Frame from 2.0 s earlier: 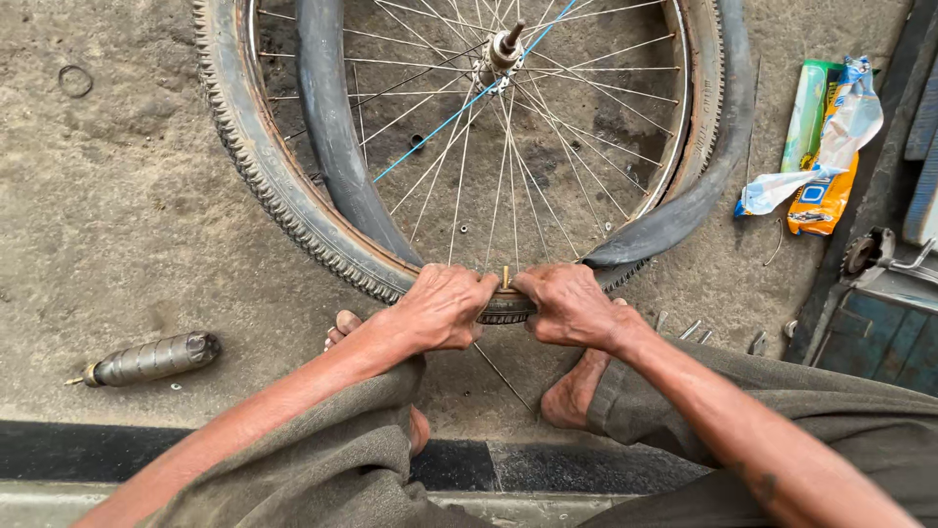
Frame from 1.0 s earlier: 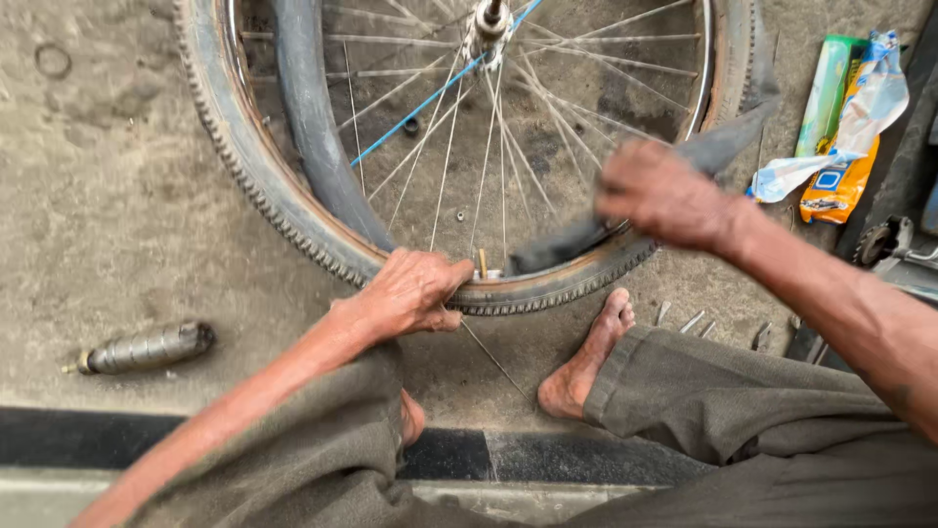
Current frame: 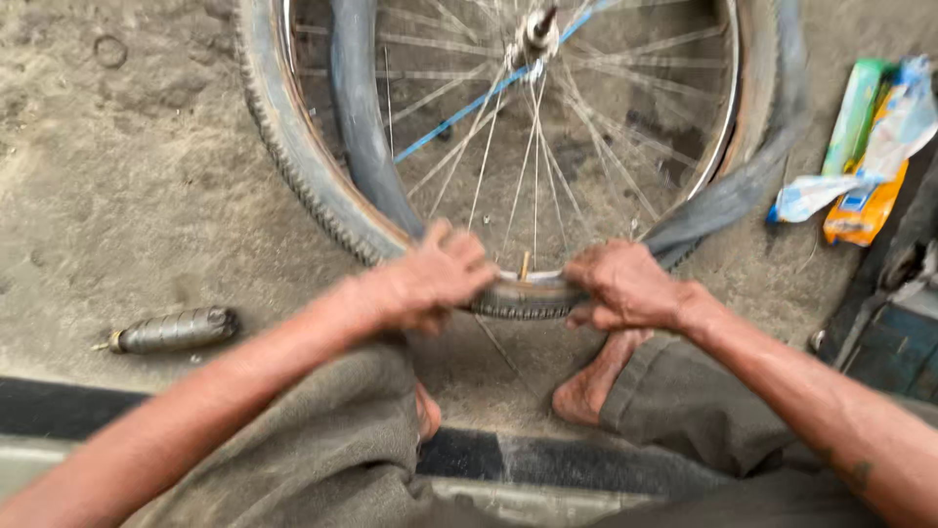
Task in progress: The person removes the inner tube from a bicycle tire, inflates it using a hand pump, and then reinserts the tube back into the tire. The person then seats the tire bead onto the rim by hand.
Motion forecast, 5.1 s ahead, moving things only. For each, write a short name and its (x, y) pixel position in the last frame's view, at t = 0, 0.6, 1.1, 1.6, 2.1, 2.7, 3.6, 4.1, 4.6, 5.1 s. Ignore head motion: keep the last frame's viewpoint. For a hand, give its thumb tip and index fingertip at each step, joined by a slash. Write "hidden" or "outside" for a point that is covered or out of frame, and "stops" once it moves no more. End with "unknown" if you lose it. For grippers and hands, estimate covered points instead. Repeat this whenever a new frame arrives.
spoked bicycle wheel with knobby tire: (533, 41) (535, 45) (544, 16) outside outside (695, 31) (689, 27) (683, 11) (670, 8) outside
gray rubber inner tube: (366, 147) (355, 147) (330, 92) outside (320, 27) (339, 90) (354, 87) (359, 97) (350, 80) (294, 70)
left hand: (443, 312)/(487, 272) (437, 303)/(448, 279) (502, 301)/(505, 267) (740, 285)/(674, 198) (688, 352)/(682, 292) (654, 387)/(688, 347) (658, 410)/(698, 360) (671, 396)/(717, 338) (723, 360)/(692, 299) (696, 339)/(645, 262)
right hand: (572, 328)/(579, 289) (579, 319)/(553, 278) (559, 321)/(560, 268) (896, 307)/(804, 200) (702, 355)/(727, 290) (698, 404)/(783, 328) (721, 414)/(720, 324) (722, 392)/(717, 322) (770, 389)/(756, 337) (725, 337)/(672, 240)

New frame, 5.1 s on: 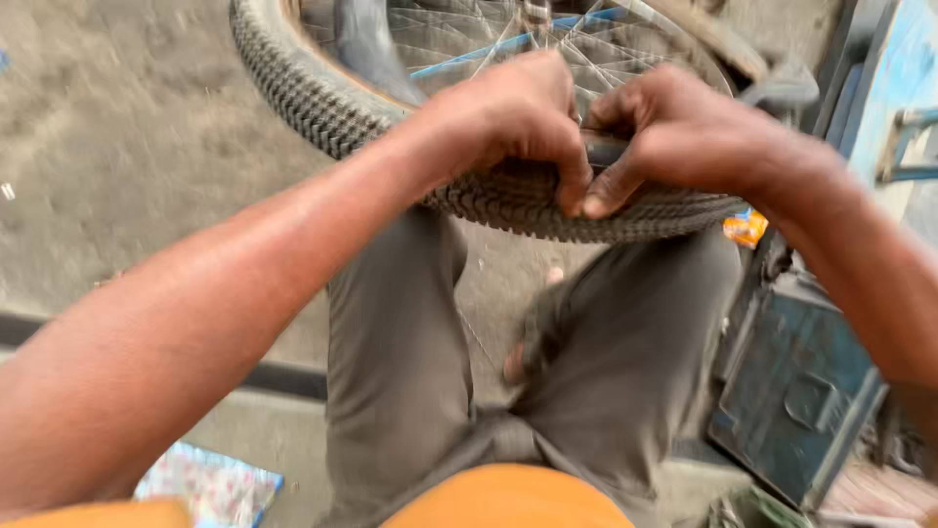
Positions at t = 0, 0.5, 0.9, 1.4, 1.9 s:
spoked bicycle wheel with knobby tire: (533, 29) (543, 14) (545, 25) (539, 60) (490, 28)
gray rubber inner tube: (366, 51) (390, 76) (384, 76) (390, 32) (354, 61)
left hand: (576, 216)/(553, 183) (598, 253)/(562, 216) (594, 267)/(571, 193) (569, 234)/(574, 188) (451, 197)/(443, 162)
right hand: (592, 218)/(570, 174) (595, 252)/(601, 189) (611, 260)/(610, 205) (564, 209)/(572, 162) (444, 191)/(469, 175)

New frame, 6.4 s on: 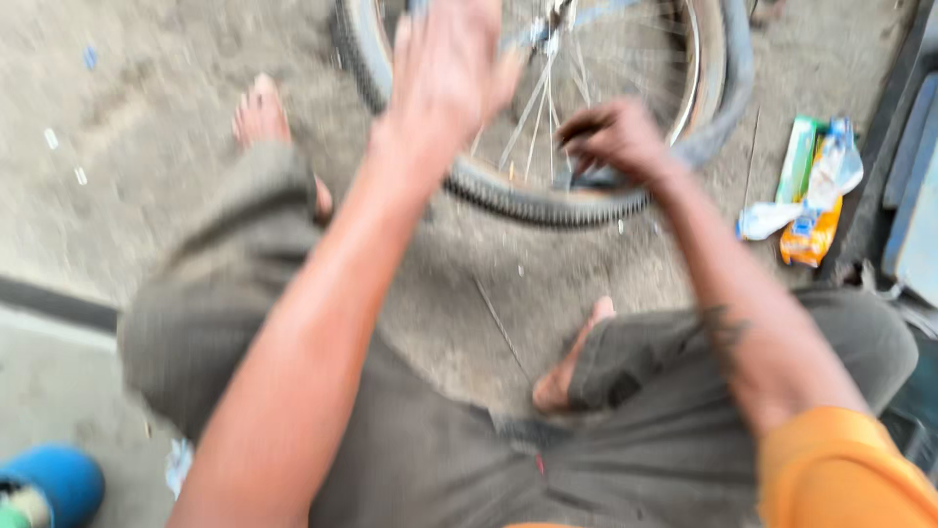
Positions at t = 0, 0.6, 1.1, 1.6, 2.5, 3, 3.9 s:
gray rubber inner tube: (725, 103) (427, 50) (429, 48) (421, 58) (426, 33) (424, 24) (423, 24)
right hand: (571, 148)/(564, 136) (518, 175)/(516, 167) (505, 194)/(504, 192) (482, 188)/(498, 190) (478, 192)/(477, 190) (479, 186)/(482, 163) (476, 191)/(475, 153)

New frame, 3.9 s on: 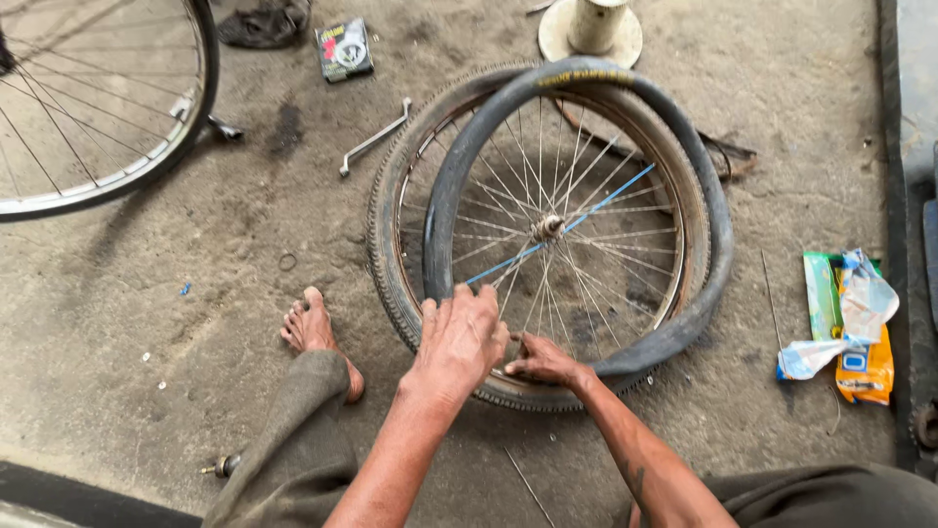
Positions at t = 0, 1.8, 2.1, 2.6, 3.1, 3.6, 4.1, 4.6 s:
gray rubber inner tube: (440, 235) (460, 279) (448, 289) (437, 243) (437, 226) (439, 221) (441, 213) (440, 204)
left hand: (496, 328)/(483, 294) (558, 262)/(571, 249) (506, 295)/(530, 262) (493, 301)/(496, 269) (477, 308)/(469, 292) (478, 317)/(466, 299) (444, 280)/(448, 273) (453, 265)/(460, 249)
right hand: (501, 370)/(497, 330) (511, 337)/(502, 324) (505, 346)/(501, 334) (493, 349)/(492, 337) (501, 365)/(502, 330) (509, 366)/(504, 337) stops

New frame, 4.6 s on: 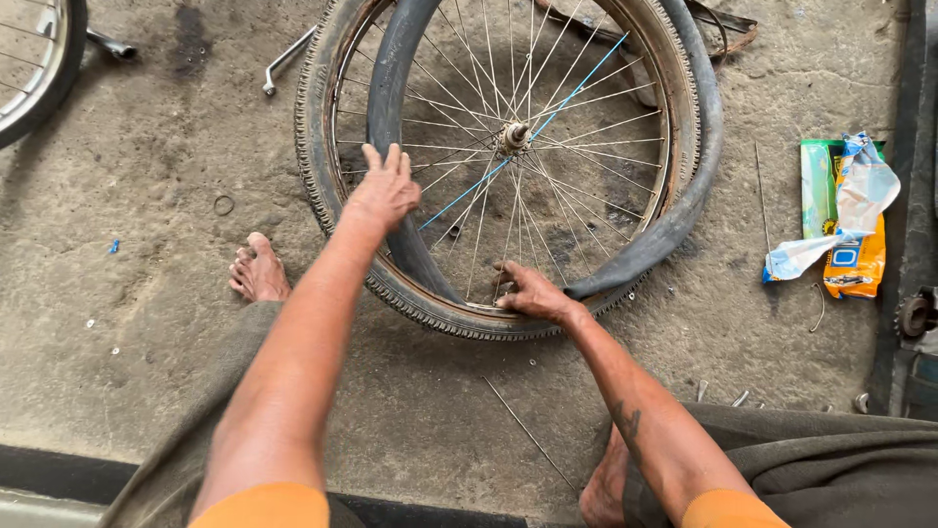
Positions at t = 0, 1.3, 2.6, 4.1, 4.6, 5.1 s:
gray rubber inner tube: (384, 125) (457, 151) (311, 190) (410, 228) (383, 218) (366, 221)
left hand: (409, 196)/(416, 177) (483, 243)/(485, 244) (266, 156)/(241, 151) (410, 139)/(418, 87) (481, 299)/(469, 269) (479, 329)/(486, 302)
right hand: (489, 301)/(486, 256) (561, 285)/(565, 257) (560, 284)/(563, 262) (549, 302)/(566, 255) (549, 304)/(553, 278) (567, 345)/(555, 288)

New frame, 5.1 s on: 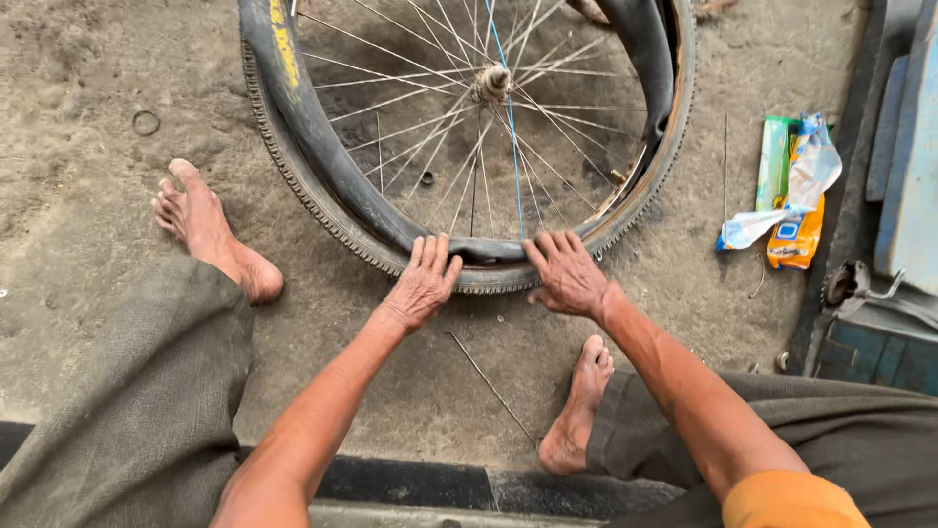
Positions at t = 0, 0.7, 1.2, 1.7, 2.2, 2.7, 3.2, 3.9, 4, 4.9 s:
gray rubber inner tube: (325, 154) (351, 152) (354, 165) (404, 190) (368, 204) (331, 195) (332, 179) (313, 177) (312, 178) (311, 169)
left hand: (444, 280)/(454, 253) (481, 303)/(481, 269) (525, 273)/(520, 256) (339, 115)/(300, 97) (344, 1)/outside (461, 302)/(466, 250) (460, 305)/(466, 263) (464, 301)/(478, 269) (466, 300)/(482, 268) (506, 301)/(510, 264)
right hand: (533, 300)/(526, 242) (542, 283)/(540, 268) (544, 290)/(527, 253) (582, 237)/(563, 209) (563, 251)/(558, 222) (562, 253)/(556, 238) (576, 283)/(562, 246) (562, 278)/(549, 255) (559, 282)/(546, 256) (547, 275)/(540, 260)

